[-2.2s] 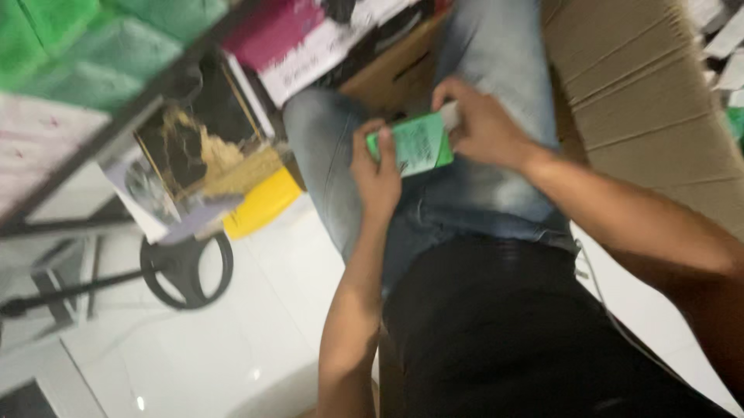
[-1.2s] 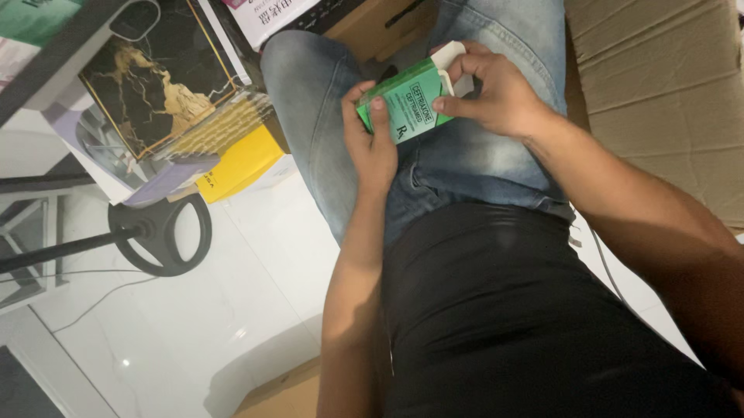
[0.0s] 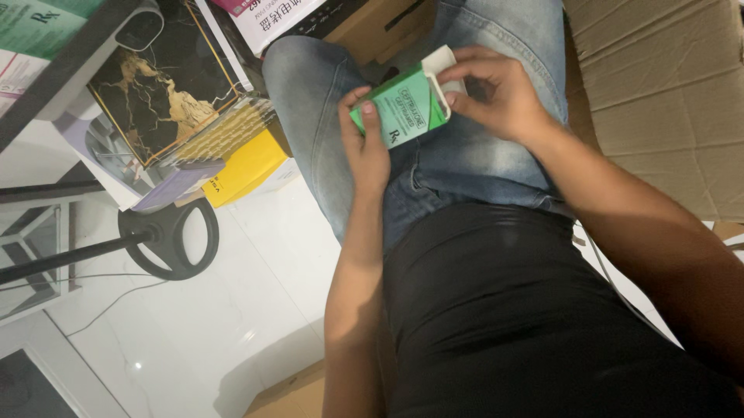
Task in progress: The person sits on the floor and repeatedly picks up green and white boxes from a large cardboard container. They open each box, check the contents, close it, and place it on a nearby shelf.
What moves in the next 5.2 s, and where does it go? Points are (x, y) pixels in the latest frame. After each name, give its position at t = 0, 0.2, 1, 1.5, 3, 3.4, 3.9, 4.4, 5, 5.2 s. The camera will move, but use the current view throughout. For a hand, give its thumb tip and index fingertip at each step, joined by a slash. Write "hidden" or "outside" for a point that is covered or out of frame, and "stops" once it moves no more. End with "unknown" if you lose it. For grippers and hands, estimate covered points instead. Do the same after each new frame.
green Ceftriaxone box: (402, 107) (406, 112) (403, 109) (399, 100) outside outside outside outside hidden hidden
left hand: (367, 103)/(369, 93) (373, 106)/(375, 93) (373, 104)/(372, 92) (392, 122)/(361, 87) (100, 201)/(11, 205) outside outside outside (460, 62)/(456, 11) (543, 138)/(548, 117)
right hand: (445, 103)/(439, 86) (443, 108)/(447, 94) (454, 85)/(454, 48) (432, 78)/(431, 59) unknown

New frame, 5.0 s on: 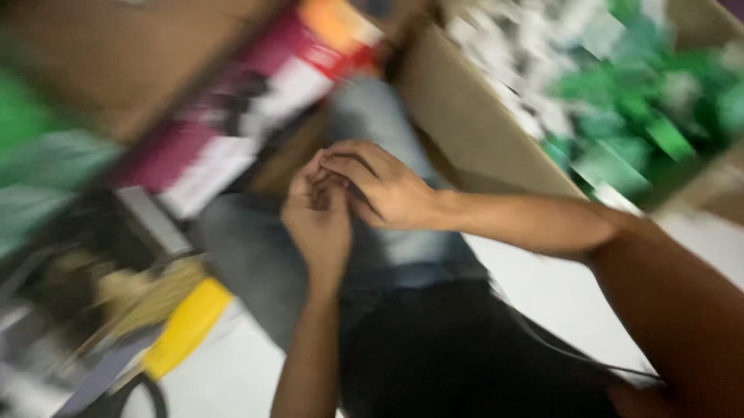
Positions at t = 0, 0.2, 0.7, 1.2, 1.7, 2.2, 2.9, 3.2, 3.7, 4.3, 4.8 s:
white Rx box with green stripe: hidden hidden (567, 75) (565, 66) (408, 133) (327, 206) (303, 198) (308, 198) (314, 207) stops
left hand: (340, 180)/(327, 154) (420, 208)/(418, 194) (488, 199)/(473, 163) (461, 187)/(444, 156) (406, 178)/(379, 145) (309, 211)/(310, 199) (296, 215)/(270, 203) (302, 215)/(272, 199) (301, 215)/(282, 216) (311, 217)/(278, 206) (308, 213)/(284, 206)
right hand: (351, 205)/(333, 165) (432, 241)/(419, 204) (554, 83)/(585, 59) (561, 82)/(581, 64) (424, 175)/(426, 131) (337, 202)/(314, 158) (335, 192)/(332, 178) (341, 199)/(339, 180) (341, 188)/(335, 181) (339, 195)/(331, 171) (345, 182)/(329, 169)

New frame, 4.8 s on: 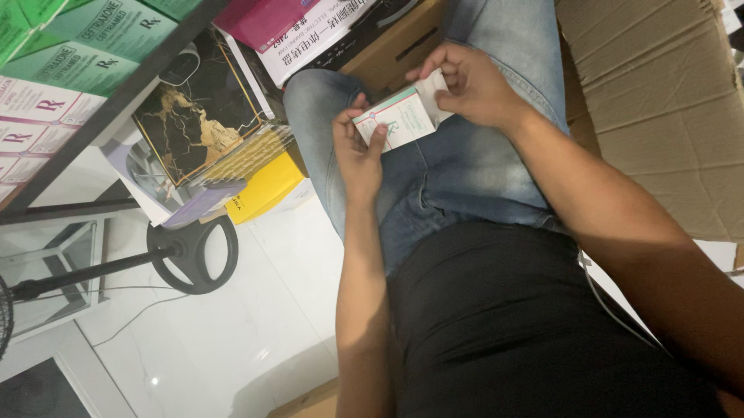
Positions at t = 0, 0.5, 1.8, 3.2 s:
white Rx box with green stripe: (396, 120) (403, 108) (394, 106) (377, 119)
left hand: (385, 125)/(362, 111) (390, 122)/(371, 94) (423, 138)/(356, 108) (380, 119)/(348, 110)
right hand: (437, 97)/(424, 75) (435, 98)/(424, 81) (420, 117)/(437, 93) (444, 83)/(442, 90)

